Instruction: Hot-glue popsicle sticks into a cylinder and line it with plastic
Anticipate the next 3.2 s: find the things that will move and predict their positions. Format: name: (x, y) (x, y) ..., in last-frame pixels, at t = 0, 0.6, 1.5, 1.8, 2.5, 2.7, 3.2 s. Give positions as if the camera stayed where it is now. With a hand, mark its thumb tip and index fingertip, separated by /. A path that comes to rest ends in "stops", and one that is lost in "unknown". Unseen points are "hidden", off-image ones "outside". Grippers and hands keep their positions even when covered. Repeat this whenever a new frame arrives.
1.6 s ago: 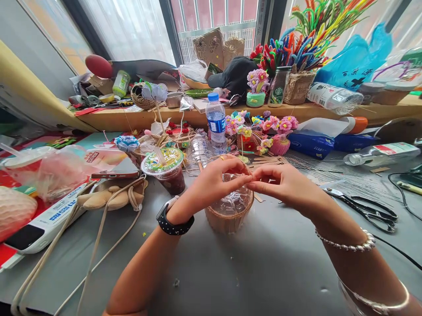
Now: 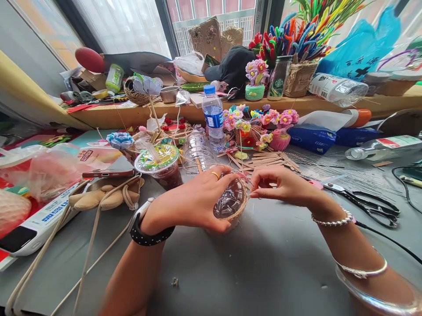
left hand: (229, 224)/(243, 180) (227, 223)/(241, 179) (220, 235)/(240, 176) (249, 222)/(243, 172) (247, 216)/(243, 174) stops

